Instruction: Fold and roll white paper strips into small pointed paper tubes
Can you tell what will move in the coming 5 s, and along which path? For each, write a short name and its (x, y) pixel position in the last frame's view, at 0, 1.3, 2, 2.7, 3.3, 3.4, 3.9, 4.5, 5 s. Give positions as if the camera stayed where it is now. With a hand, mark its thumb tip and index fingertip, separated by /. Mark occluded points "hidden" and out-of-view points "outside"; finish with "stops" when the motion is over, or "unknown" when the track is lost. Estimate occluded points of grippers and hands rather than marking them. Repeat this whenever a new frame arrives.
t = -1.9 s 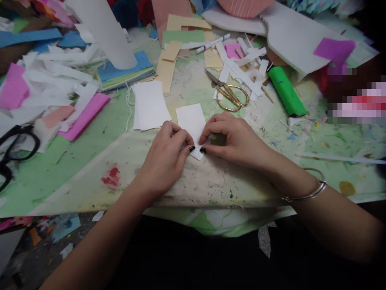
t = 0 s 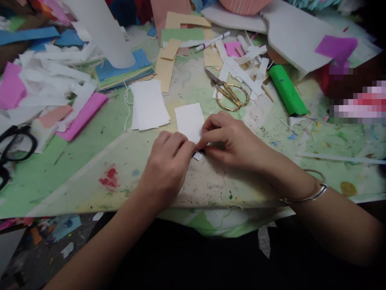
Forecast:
left hand: (193, 151)/(195, 155) (191, 180)/(195, 163) (211, 199)/(199, 156) (203, 186)/(194, 151) (203, 184)/(189, 151) (203, 185)/(189, 151) (200, 183)/(192, 152) (217, 188)/(205, 155) (221, 195)/(205, 158)
right hand: (205, 147)/(195, 152) (203, 147)/(193, 146) (209, 139)/(198, 136) (206, 144)/(208, 144) (207, 144)/(208, 144) (207, 144)/(208, 144) (208, 143)/(210, 141) (208, 143)/(211, 140) (187, 119)/(183, 105)

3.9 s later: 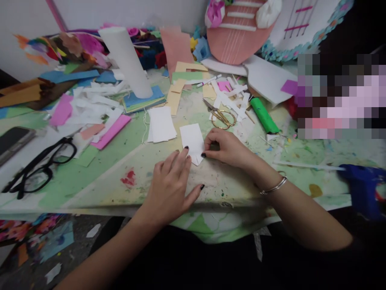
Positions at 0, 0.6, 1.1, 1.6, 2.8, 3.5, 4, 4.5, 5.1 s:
small folded white paper: (192, 143) (193, 142) (193, 143) (192, 142) (187, 136) (190, 128) (189, 134) (190, 137) (192, 137)
left hand: (199, 182)/(192, 159) (212, 187)/(202, 161) (215, 193)/(203, 164) (201, 178)/(202, 162) (182, 126)/(183, 128) (180, 122)/(184, 119) (186, 159)/(193, 152) (187, 158)/(192, 155) (186, 153)/(192, 157)
right hand: (205, 153)/(207, 151) (205, 152)/(207, 151) (190, 135)/(187, 124) (187, 132)/(183, 127) (191, 156)/(185, 125) (202, 134)/(191, 135) (200, 145)/(193, 147) (200, 150)/(194, 153) (204, 148)/(199, 154)

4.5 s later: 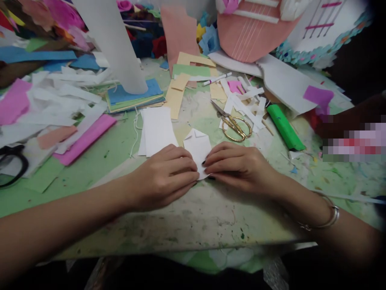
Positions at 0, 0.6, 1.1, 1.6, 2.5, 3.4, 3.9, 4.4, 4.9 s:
left hand: (193, 183)/(201, 180) (193, 177)/(201, 183) (194, 174)/(203, 183) (198, 170)/(201, 171) (198, 170)/(199, 168) (199, 170)/(198, 161) (198, 170)/(201, 175) (194, 185)/(204, 183) (190, 190)/(208, 187)
right hand: (213, 174)/(204, 178) (217, 170)/(210, 177) (218, 169)/(209, 181) (214, 166)/(206, 171) (213, 168)/(203, 159) (212, 169)/(205, 167) (213, 170)/(206, 174) (212, 169)/(206, 171) (212, 169)/(205, 161)

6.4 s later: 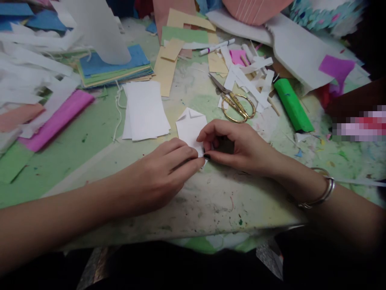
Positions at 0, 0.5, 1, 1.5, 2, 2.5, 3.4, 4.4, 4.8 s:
left hand: (188, 172)/(205, 164) (187, 174)/(207, 169) (186, 176)/(207, 169) (188, 174)/(208, 169) (186, 174)/(210, 163) (186, 179)/(208, 167) (178, 175)/(198, 165) stops
right hand: (210, 153)/(201, 145) (209, 153)/(201, 145) (214, 147)/(208, 137) (213, 152)/(204, 138) (218, 150)/(204, 137) (216, 149)/(204, 139) (213, 164)/(206, 168) (213, 175)/(205, 173) (217, 176)/(204, 175)

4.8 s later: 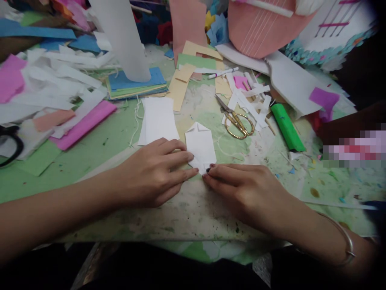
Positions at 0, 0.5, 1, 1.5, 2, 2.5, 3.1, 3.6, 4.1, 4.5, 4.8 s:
small folded white paper: (200, 148) (202, 149) (202, 148) (202, 148) (202, 147) (199, 139) (203, 152) (197, 154) stops
left hand: (184, 179)/(200, 173) (183, 178)/(197, 171) (185, 179)/(196, 170) (184, 174)/(196, 169) (172, 132)/(187, 118) (183, 142)/(193, 124) (183, 157)/(198, 152) (181, 159)/(184, 151) (179, 162)/(181, 163) stops
right hand: (218, 184)/(206, 182) (220, 186)/(211, 186) (220, 186)/(211, 185) (208, 180)/(206, 177) (208, 171)/(199, 163) (225, 147)/(214, 149) (225, 150)/(214, 147) (226, 162)/(217, 165) (224, 162)/(218, 164) (224, 160)/(219, 159) (222, 160)/(219, 161)

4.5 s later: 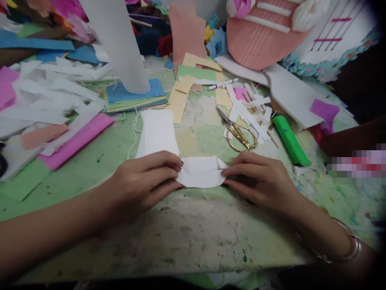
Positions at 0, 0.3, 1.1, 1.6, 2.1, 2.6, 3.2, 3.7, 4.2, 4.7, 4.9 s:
left hand: (180, 182)/(180, 182) (180, 179)/(180, 181) (181, 177)/(178, 181) (180, 175)/(176, 180) (179, 174)/(176, 179) (180, 175)/(178, 181) (183, 177)/(199, 184) (178, 176)/(200, 182) (178, 188)/(190, 187) (188, 205)/(195, 194) (209, 216)/(217, 187)
right hand: (228, 178)/(222, 177) (226, 178)/(223, 179) (227, 176)/(224, 178) (227, 176)/(226, 178) (227, 177)/(226, 178) (226, 175)/(226, 178) (230, 176)/(227, 176) (228, 176)/(211, 179) (232, 177)/(218, 181) (236, 177)/(220, 181) (238, 177)/(220, 182)

